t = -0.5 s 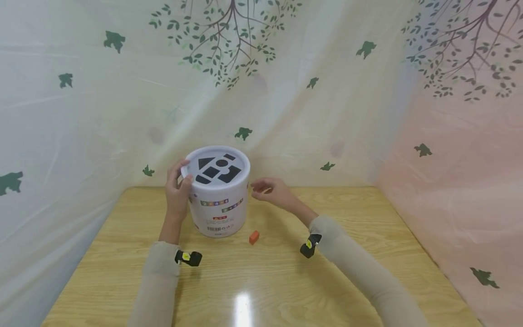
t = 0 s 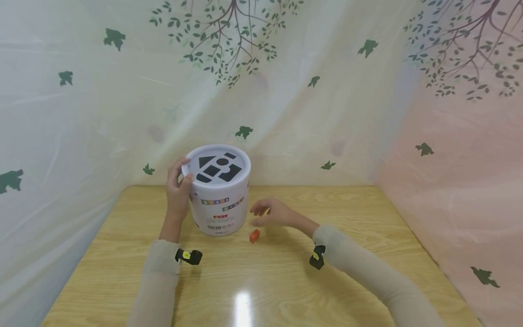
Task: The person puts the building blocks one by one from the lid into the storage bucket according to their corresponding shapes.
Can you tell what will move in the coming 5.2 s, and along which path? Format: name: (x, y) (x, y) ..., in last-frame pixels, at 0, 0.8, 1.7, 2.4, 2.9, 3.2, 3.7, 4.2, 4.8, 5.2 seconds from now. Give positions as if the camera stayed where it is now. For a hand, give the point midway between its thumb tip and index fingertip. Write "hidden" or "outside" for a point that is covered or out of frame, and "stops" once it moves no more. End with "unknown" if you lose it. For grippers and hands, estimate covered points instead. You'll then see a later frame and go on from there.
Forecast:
small orange building block: (254, 236) (255, 235) (255, 232) (257, 229) (258, 227) (260, 219) (262, 185) (258, 161) (239, 158) (238, 152)
right hand: (253, 217) (254, 233) (255, 235) (258, 233) (260, 231) (261, 220) (262, 188) (257, 165) (239, 160) (238, 155)

